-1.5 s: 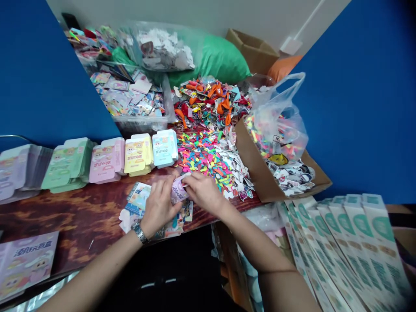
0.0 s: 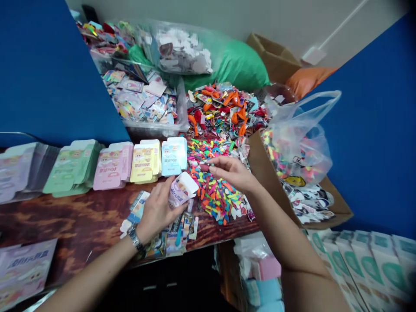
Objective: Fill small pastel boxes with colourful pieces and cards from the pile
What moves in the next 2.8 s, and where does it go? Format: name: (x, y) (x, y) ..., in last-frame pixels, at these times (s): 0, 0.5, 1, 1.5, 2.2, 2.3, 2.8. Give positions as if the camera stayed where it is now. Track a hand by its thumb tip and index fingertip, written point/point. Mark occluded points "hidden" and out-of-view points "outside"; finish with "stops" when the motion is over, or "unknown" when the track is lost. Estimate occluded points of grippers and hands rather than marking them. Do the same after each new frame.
small open lilac box: (182, 190) (176, 195) (183, 199) (183, 201) (172, 214) (168, 219) (166, 235)
left hand: (184, 202)/(175, 177) (181, 205)/(172, 180) (181, 208)/(178, 182) (183, 209)/(180, 183) (182, 222)/(170, 192) (180, 225)/(164, 193) (175, 240)/(163, 213)
right hand: (208, 171)/(203, 168) (184, 196)/(180, 192) (209, 157)/(204, 154) (216, 136)/(218, 133) (178, 207)/(172, 205) (182, 214)/(171, 209) (181, 230)/(171, 220)

